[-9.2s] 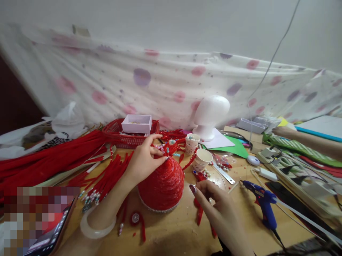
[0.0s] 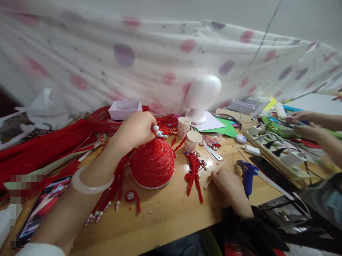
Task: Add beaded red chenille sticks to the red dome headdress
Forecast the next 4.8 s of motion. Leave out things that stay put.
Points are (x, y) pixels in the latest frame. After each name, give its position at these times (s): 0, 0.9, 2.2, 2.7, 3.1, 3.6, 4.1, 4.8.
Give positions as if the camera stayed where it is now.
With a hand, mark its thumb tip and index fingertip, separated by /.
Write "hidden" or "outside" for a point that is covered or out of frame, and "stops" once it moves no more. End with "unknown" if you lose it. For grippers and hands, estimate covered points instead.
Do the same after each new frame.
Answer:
thin wooden stick: (214, 175) (172, 154) (161, 140) (160, 142) (156, 145) (160, 144) (150, 152) (159, 141)
right hand: (215, 171)/(216, 179) (197, 158)/(187, 157) (173, 139)/(160, 141) (177, 141)/(164, 144) (175, 143)/(163, 146) (173, 142)/(163, 146) (172, 148)/(163, 154) (172, 140)/(161, 143)

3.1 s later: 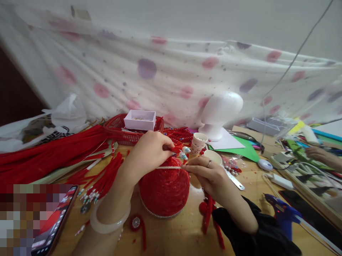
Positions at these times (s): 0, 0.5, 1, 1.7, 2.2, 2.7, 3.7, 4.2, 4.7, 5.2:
thin wooden stick: (174, 168) (178, 166) (168, 177) (178, 163) (176, 168) (176, 167) (172, 171) (176, 169) (176, 170) (179, 164)
right hand: (195, 168)/(181, 170) (193, 167)/(181, 169) (193, 175)/(181, 181) (192, 164)/(179, 166) (193, 172)/(181, 173) (196, 170)/(181, 170) (194, 174)/(179, 174) (197, 173)/(180, 170) (198, 174)/(180, 171) (184, 164)/(188, 170)

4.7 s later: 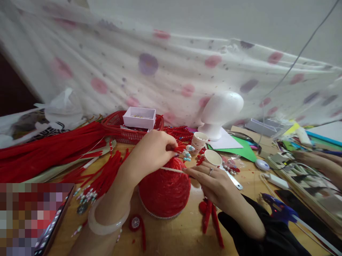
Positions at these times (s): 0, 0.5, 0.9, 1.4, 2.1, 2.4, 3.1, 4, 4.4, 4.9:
beaded red chenille stick: (181, 148) (178, 145) (177, 146) (177, 146) (176, 144) (173, 143) (173, 143) (173, 143) (176, 143) (176, 143)
thin wooden stick: (178, 171) (180, 164) (181, 162) (180, 164) (180, 165) (181, 163) (182, 166) (179, 168) (176, 173) (179, 170)
left hand: (173, 152)/(178, 157) (173, 150)/(173, 157) (170, 150)/(171, 157) (170, 151)/(171, 157) (172, 150)/(170, 156) (172, 150)/(170, 155) (173, 151)/(172, 152) (173, 151)/(172, 154) (173, 152)/(171, 155) (171, 153)/(170, 157)
right hand: (201, 174)/(182, 171) (186, 164)/(189, 170) (191, 161)/(191, 169) (190, 165)/(190, 173) (191, 164)/(190, 173) (192, 162)/(195, 174) (187, 166)/(190, 173) (189, 169)/(187, 170) (196, 177)/(187, 175) (194, 172)/(185, 170)

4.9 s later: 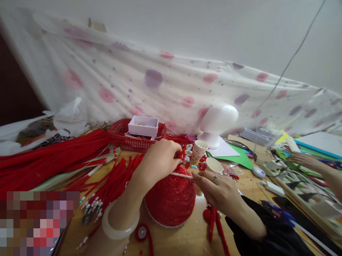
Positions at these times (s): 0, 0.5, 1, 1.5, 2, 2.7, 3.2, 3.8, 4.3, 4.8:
beaded red chenille stick: (183, 151) (183, 151) (181, 151) (181, 151) (180, 152) (177, 154) (175, 153) (175, 153) (181, 154) (177, 153)
thin wooden stick: (185, 176) (185, 177) (184, 177) (177, 186) (185, 171) (186, 171) (183, 171) (186, 172) (188, 174) (185, 178)
left hand: (178, 160)/(178, 164) (178, 160)/(178, 163) (179, 159)/(179, 163) (178, 158)/(179, 161) (179, 159)/(179, 162) (183, 157)/(184, 162) (183, 156)/(180, 162) (183, 156)/(180, 161) (187, 159)/(184, 164) (185, 158)/(185, 160)
right hand: (200, 179)/(191, 177) (199, 180)/(193, 182) (194, 179)/(195, 180) (195, 184)/(198, 192) (197, 174)/(194, 178) (196, 171)/(200, 180) (195, 171)/(197, 173) (197, 170)/(200, 179) (200, 176)/(198, 184) (200, 181)/(201, 191)

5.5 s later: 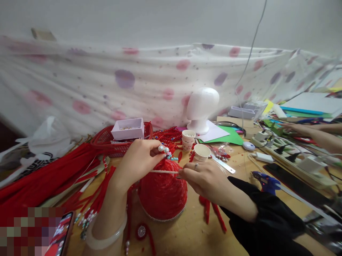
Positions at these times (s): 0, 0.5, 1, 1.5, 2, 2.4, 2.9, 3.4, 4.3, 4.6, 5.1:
thin wooden stick: (168, 172) (169, 171) (170, 169) (170, 171) (175, 168) (174, 170) (175, 171) (171, 174) (170, 175) (173, 166) (171, 170)
right hand: (183, 171)/(182, 177) (186, 172)/(185, 177) (184, 170)/(186, 175) (188, 171)/(187, 176) (191, 170)/(191, 176) (196, 175)/(191, 178) (197, 176)/(190, 176) (194, 180)/(188, 180) (189, 182)/(184, 183) (189, 170)/(182, 171) (189, 171)/(180, 174)

